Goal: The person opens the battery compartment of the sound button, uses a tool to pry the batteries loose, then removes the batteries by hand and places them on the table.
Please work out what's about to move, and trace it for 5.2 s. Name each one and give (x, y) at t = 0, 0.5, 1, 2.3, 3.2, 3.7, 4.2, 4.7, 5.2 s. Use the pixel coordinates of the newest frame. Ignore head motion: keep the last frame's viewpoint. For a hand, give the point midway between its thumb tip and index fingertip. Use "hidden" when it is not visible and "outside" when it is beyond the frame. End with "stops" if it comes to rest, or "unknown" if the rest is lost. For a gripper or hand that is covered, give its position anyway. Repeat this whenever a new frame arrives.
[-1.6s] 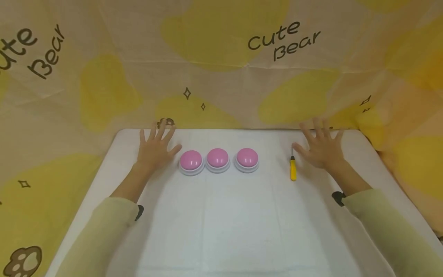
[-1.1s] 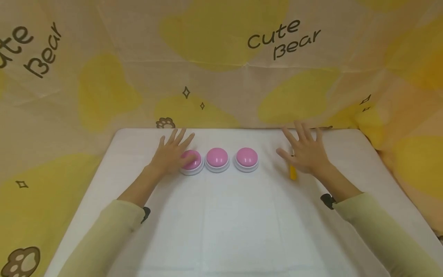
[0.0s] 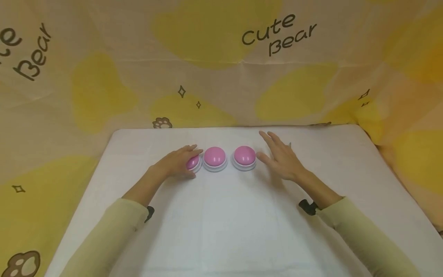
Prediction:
pink and white sound button: (192, 162) (193, 161) (188, 155) (202, 154) (207, 158) (210, 162) (212, 167) (213, 170) (214, 171)
left hand: (196, 163) (195, 164) (192, 156) (203, 148) (207, 154) (209, 160) (212, 166) (213, 171) (215, 172)
right hand: (256, 142) (254, 142) (251, 142) (222, 157) (219, 159) (222, 158) (221, 161) (220, 161) (219, 165)

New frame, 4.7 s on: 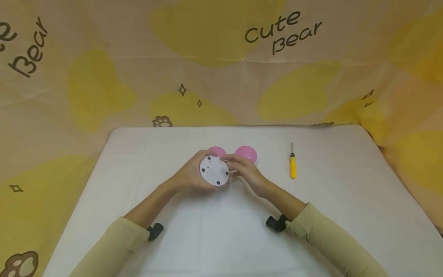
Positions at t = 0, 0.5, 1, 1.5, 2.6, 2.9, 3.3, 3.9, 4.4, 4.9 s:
right hand: (222, 162) (220, 165) (221, 166) (219, 169) (220, 169) (220, 170) (220, 171) (221, 172) (223, 169) (225, 167)

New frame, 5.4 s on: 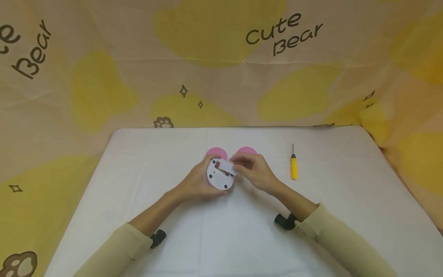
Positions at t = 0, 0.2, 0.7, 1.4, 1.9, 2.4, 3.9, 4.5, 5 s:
white battery cover: (227, 166) (233, 166) (252, 172) (260, 179) (265, 180) stops
right hand: (229, 165) (235, 164) (253, 169) (260, 177) (266, 177) (265, 177) (286, 158) (287, 166) (288, 165)

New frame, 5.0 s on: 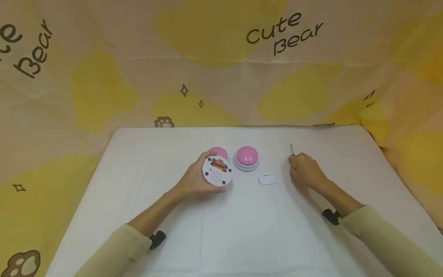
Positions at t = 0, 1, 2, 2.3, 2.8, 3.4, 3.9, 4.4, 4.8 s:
yellow-handled screwdriver: (293, 163) (284, 152) (265, 161) (262, 164) (258, 167) (257, 167) (257, 169) stops
right hand: (289, 164) (277, 151) (257, 161) (253, 165) (249, 169) (249, 169) (250, 172) stops

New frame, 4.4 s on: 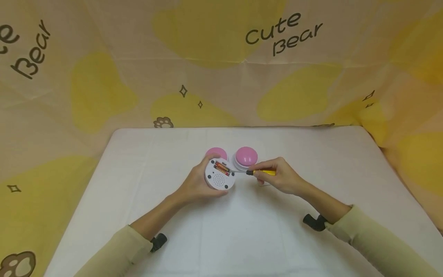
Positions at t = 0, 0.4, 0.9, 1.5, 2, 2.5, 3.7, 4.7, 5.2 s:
pink and white sound button: (220, 174) (219, 172) (218, 170) (219, 170) (218, 170) (220, 169) (224, 178) (226, 188) (227, 189)
left hand: (221, 174) (220, 171) (219, 170) (220, 169) (219, 169) (220, 169) (224, 177) (227, 188) (227, 190)

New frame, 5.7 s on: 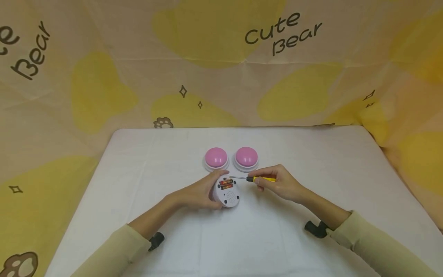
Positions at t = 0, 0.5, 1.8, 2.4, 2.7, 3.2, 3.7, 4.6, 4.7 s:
yellow-handled screwdriver: (257, 179) (257, 179) (255, 183) (254, 193) (256, 193) (257, 194) (257, 196) (258, 199) (258, 199)
left hand: (224, 189) (224, 193) (223, 196) (226, 194) (230, 193) stops
right hand: (248, 180) (248, 181) (247, 185) (248, 194) (249, 195) (249, 197) (249, 198) (250, 201) (250, 201)

